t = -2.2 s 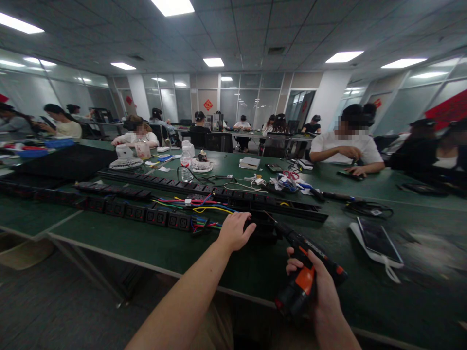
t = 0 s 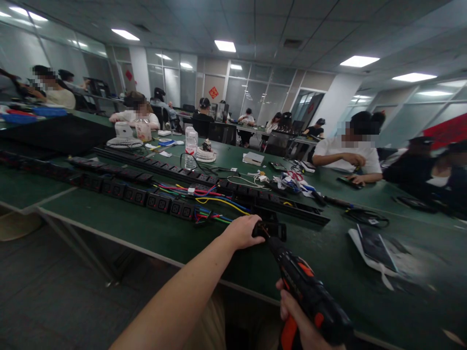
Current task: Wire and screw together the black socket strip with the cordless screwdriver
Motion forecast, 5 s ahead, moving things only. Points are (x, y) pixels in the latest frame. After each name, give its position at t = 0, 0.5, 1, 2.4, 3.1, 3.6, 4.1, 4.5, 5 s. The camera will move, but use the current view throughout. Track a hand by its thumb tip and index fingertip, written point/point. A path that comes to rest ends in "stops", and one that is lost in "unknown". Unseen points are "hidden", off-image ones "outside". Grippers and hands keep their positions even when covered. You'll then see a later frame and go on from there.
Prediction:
black and orange cordless screwdriver: (306, 287) (305, 284) (292, 270) (282, 269) stops
right hand: (280, 293)/(291, 283) (288, 287)/(294, 251) (296, 295)/(283, 241) (290, 302)/(279, 240) (291, 300)/(277, 241) stops

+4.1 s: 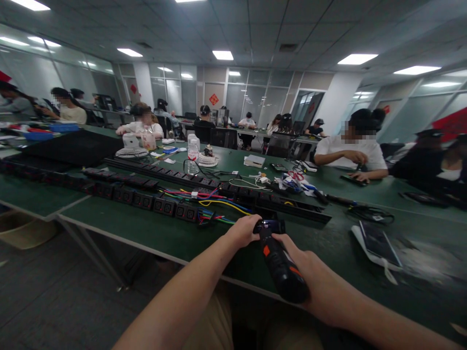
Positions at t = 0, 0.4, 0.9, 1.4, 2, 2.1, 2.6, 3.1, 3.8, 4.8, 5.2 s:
black and orange cordless screwdriver: (279, 263) (279, 263) (279, 263) (289, 254) (288, 262) (289, 262) (287, 263) (279, 265) stops
right hand: (286, 288)/(273, 237) (287, 289)/(274, 237) (287, 288)/(274, 236) (289, 272)/(277, 234) (281, 275)/(279, 238) (282, 274)/(279, 239) (286, 277)/(278, 239) (285, 283)/(272, 241) stops

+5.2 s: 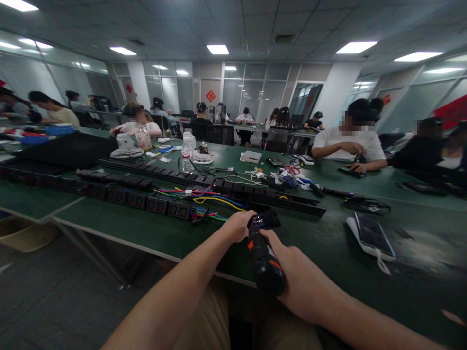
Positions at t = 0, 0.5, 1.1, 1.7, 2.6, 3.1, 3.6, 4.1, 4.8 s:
black and orange cordless screwdriver: (263, 260) (273, 297) (287, 292) (304, 286) (297, 250) (307, 247) stops
small black wired socket module: (263, 220) (260, 221) (261, 222) (260, 223) (259, 222) (259, 221) (251, 217) (255, 219) (258, 221)
left hand: (253, 230)/(259, 218) (257, 234)/(258, 216) (259, 234)/(260, 214) (259, 234)/(258, 215) (263, 233)/(252, 220) (261, 232)/(254, 217) (259, 228)/(254, 214) (250, 212)/(253, 214) (256, 214)/(255, 214)
right hand: (274, 277)/(261, 234) (286, 315)/(267, 255) (300, 312)/(288, 258) (311, 307)/(302, 252) (300, 260)/(299, 228) (263, 239)/(262, 209) (259, 232)/(250, 208) (262, 228)/(254, 212) (268, 228)/(260, 214)

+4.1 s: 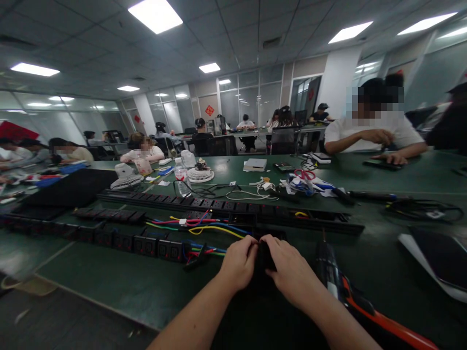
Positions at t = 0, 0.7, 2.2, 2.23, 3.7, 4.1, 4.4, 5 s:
left hand: (256, 246)/(261, 248) (263, 250)/(262, 248) (228, 274)/(235, 271) (228, 274)/(235, 270) (232, 281)/(238, 270) (231, 283)/(239, 271) (234, 283)/(238, 271) (228, 284)/(240, 273)
right hand: (275, 269)/(261, 246) (284, 269)/(270, 247) (259, 270)/(266, 252) stops

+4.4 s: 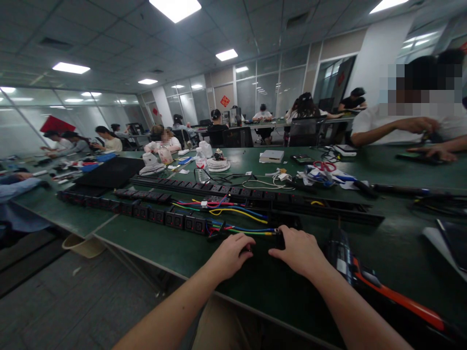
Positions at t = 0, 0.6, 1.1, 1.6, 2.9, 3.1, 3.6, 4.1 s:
left hand: (251, 254)/(255, 245) (245, 254)/(257, 246) (243, 250)/(254, 241) (245, 246)/(253, 242) (262, 232)/(267, 237) stops
right hand: (271, 246)/(280, 235) (272, 246)/(280, 233) (277, 244)/(279, 232) (279, 246)/(276, 231) (285, 247)/(274, 235) (285, 247)/(275, 236) (285, 246)/(275, 233) (287, 243)/(277, 228)

